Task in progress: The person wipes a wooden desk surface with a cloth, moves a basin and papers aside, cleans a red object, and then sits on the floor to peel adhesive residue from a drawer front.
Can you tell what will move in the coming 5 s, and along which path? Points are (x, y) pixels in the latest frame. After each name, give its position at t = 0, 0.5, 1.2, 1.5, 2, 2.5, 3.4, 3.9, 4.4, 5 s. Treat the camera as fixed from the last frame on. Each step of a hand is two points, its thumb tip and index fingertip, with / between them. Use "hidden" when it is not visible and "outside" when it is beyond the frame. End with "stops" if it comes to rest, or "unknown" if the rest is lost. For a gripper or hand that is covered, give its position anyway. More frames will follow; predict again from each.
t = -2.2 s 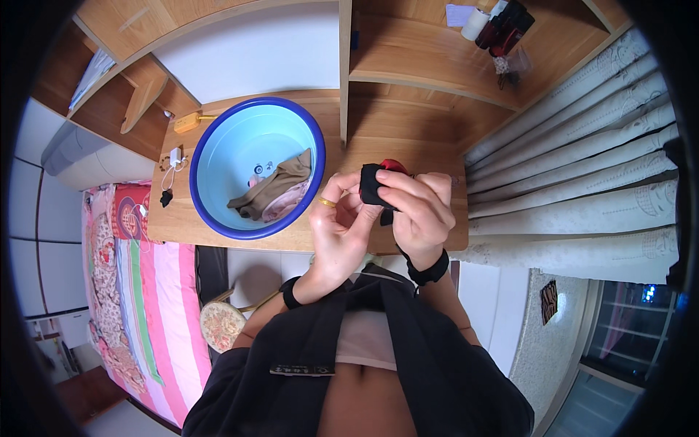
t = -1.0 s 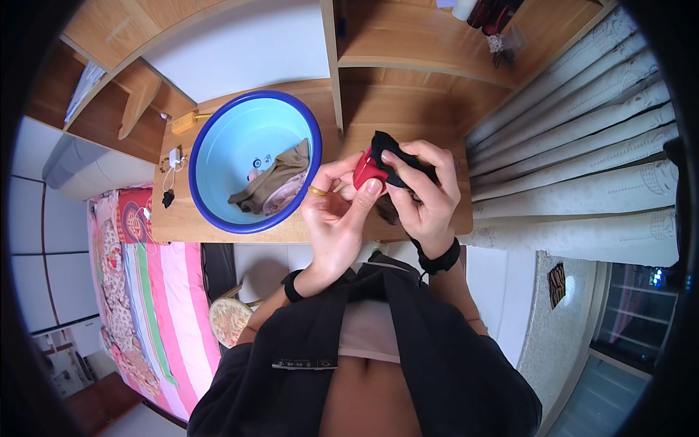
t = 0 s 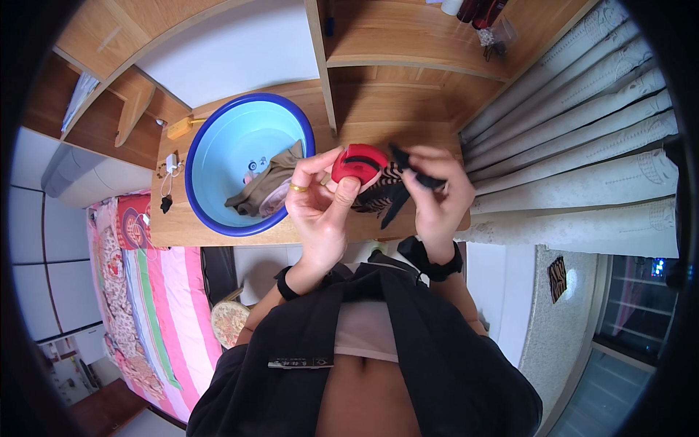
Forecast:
small red case: (358, 166) (374, 175) (376, 184) (377, 188) (379, 194) (342, 126) (375, 151) (405, 169) (418, 184) (410, 179)
black and tan striped cloth: (391, 186) (412, 178) (396, 206) (389, 205) (405, 171) (372, 172) (417, 158) (418, 180) (443, 179) (425, 198)
left hand: (351, 178)/(336, 150) (365, 189)/(357, 159) (377, 208)/(383, 202) (376, 207)/(380, 201) (373, 198)/(370, 177) (331, 140)/(338, 112) (370, 163)/(351, 149) (395, 185)/(365, 173) (407, 199)/(387, 190) (409, 201)/(384, 180)
right hand: (402, 172)/(412, 154) (432, 149)/(422, 132) (397, 214)/(405, 231) (398, 216)/(406, 231) (419, 165)/(424, 136) (393, 190)/(410, 128) (419, 167)/(416, 143) (420, 165)/(423, 153) (425, 173)/(432, 159) (432, 182)/(431, 155)

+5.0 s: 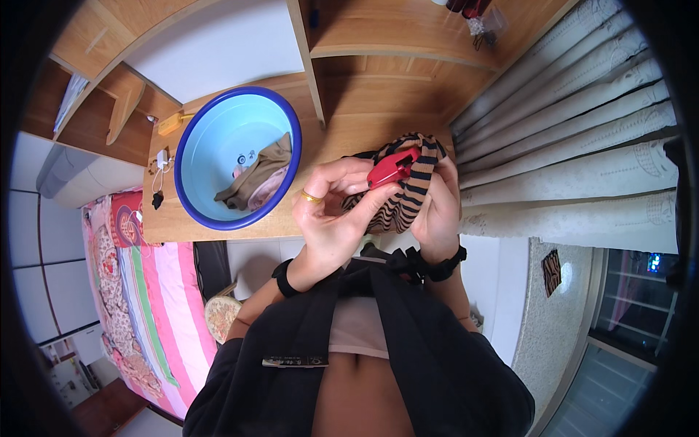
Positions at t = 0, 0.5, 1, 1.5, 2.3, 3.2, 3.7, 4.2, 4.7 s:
black and tan striped cloth: (408, 188) (397, 189) (393, 192) (405, 190) (421, 189) (416, 179) (419, 181) (409, 173) (414, 173)
left hand: (392, 191)/(364, 169) (382, 189)/(364, 181) (384, 190)/(367, 172) (370, 189)/(361, 174) (395, 210)/(383, 152) (380, 200)/(366, 156) (375, 201)/(380, 169) (379, 195)/(377, 157) (376, 199)/(373, 169)
right hand: (416, 171)/(414, 143) (403, 177)/(405, 148) (406, 174)/(405, 151) (405, 181)/(408, 149) (430, 173)/(428, 160) (415, 174)/(421, 144) (396, 182)/(399, 171) (381, 168)/(388, 162) (395, 181)/(391, 162)

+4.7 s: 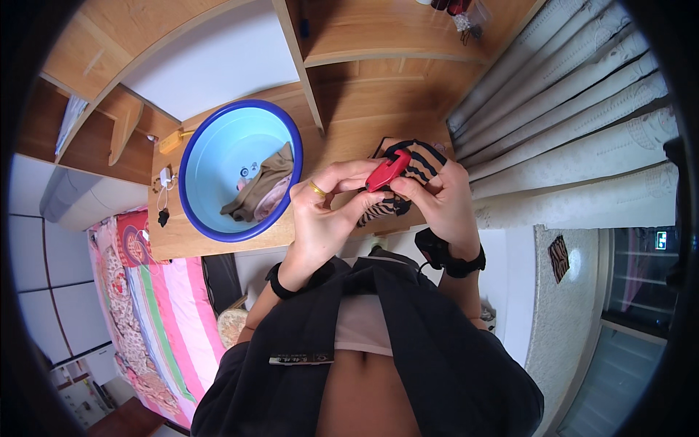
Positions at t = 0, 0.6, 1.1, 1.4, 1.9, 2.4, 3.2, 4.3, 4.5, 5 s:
small red case: (388, 170) (383, 181) (398, 175) (386, 166) (395, 165) (399, 172) (396, 177) (407, 178) (407, 176) (383, 185)
black and tan striped cloth: (413, 169) (399, 147) (402, 157) (415, 148) (393, 144) (387, 140) (401, 133) (421, 135) (421, 135) (395, 151)
left hand: (379, 197)/(374, 169) (380, 188)/(370, 171) (398, 181)/(387, 163) (380, 175)/(379, 160) (392, 185)/(389, 170) (397, 182)/(389, 168) (396, 189)/(394, 176) (414, 208)/(399, 172) (415, 206)/(400, 166) (390, 207)/(375, 162)
right hand: (395, 178)/(391, 161) (399, 157)/(393, 136) (430, 148)/(406, 137) (460, 155)/(419, 126) (408, 160)/(389, 143) (413, 147)/(406, 135) (432, 157)/(416, 147) (447, 155)/(423, 143) (464, 162)/(432, 134) (390, 183)/(384, 139)

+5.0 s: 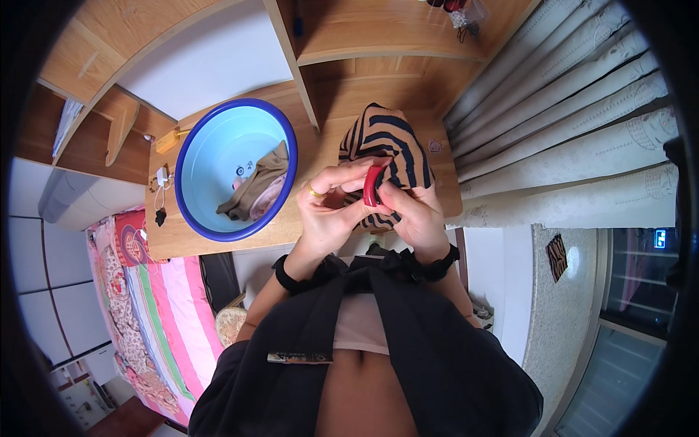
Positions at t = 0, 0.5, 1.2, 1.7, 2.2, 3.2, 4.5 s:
small red case: (375, 186) (371, 174) (384, 179) (393, 161) (383, 80) (414, 20) hidden
black and tan striped cloth: (387, 151) (404, 143) (404, 144) (441, 145) (450, 159) (424, 174) (412, 160)
left hand: (382, 207)/(366, 162) (383, 202)/(353, 141) (399, 207)/(386, 154) (411, 180)/(396, 133) (407, 74)/(392, 53) (422, 16)/(421, 4) (341, 256)/(342, 248)
right hand: (382, 183)/(376, 138) (430, 144)/(409, 127) (421, 143)/(403, 149) (446, 154)/(433, 133) (472, 149)/(461, 138) (432, 178)/(423, 178) (404, 169)/(418, 168)

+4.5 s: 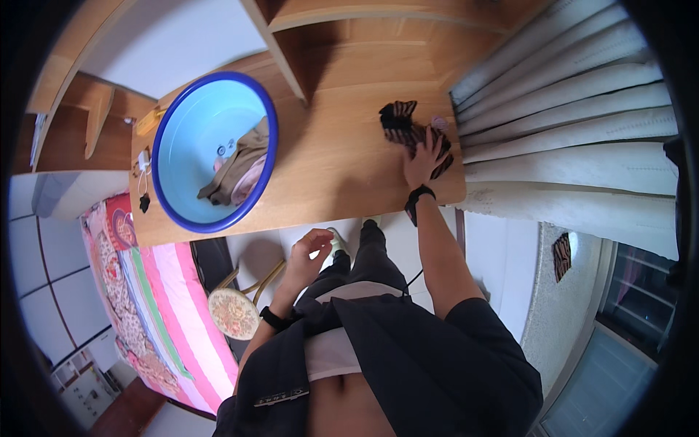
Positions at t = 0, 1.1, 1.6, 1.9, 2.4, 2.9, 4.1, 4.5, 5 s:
black and tan striped cloth: (413, 135) (338, 108) (398, 89) (425, 83) (443, 166) (362, 175) (452, 190) (310, 165) (447, 132)
left hand: (330, 246)/(331, 236) (300, 242)/(297, 229) (306, 225)/(303, 214) (302, 220)/(298, 209) (301, 223)/(300, 212) (287, 243)/(288, 232) (300, 237)/(301, 225) (275, 250)/(276, 238) (286, 239)/(287, 227)
right hand: (403, 145)/(418, 145) (323, 120)/(328, 111) (317, 68)/(314, 57) (387, 59)/(393, 52) (430, 167)/(441, 158) (345, 201)/(356, 193) (447, 200)/(455, 195) (291, 180)/(303, 168) (430, 142)/(444, 139)

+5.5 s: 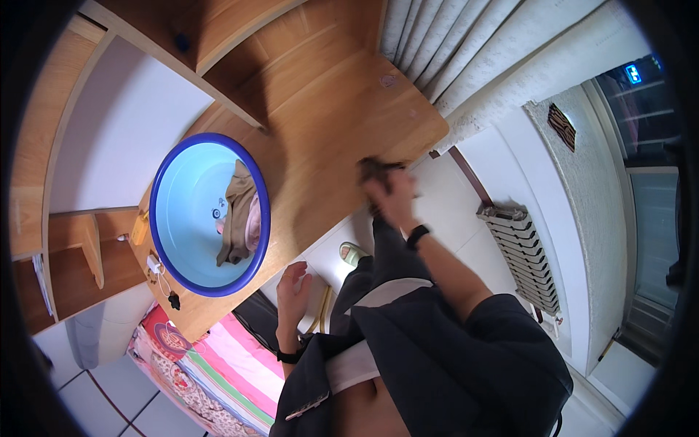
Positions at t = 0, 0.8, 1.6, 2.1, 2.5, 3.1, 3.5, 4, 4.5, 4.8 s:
black and tan striped cloth: (380, 179) (424, 125) (428, 125) (463, 193) (474, 225) (489, 189) (493, 185) (448, 192) (335, 194) (279, 233)
blue plastic basin: (210, 214) (210, 214) (210, 214) (208, 216) (225, 227) (336, 188) (361, 121) (359, 108) stops
left hand: (308, 276)/(304, 263) (316, 259)/(310, 248) (248, 275)/(262, 266) (236, 268)/(238, 266) (255, 284)/(254, 289) (346, 266)/(343, 265) (370, 195)/(368, 196) (370, 165)/(366, 164) (308, 288)/(299, 276) (283, 374)/(280, 371)
right hand: (371, 187)/(382, 181) (410, 120)/(420, 109) (415, 107)/(421, 92) (457, 177)/(458, 177) (471, 205)/(470, 206) (487, 173)/(484, 175) (496, 174)/(490, 170) (447, 198)/(437, 179) (342, 195)/(340, 180) (270, 251)/(266, 238)

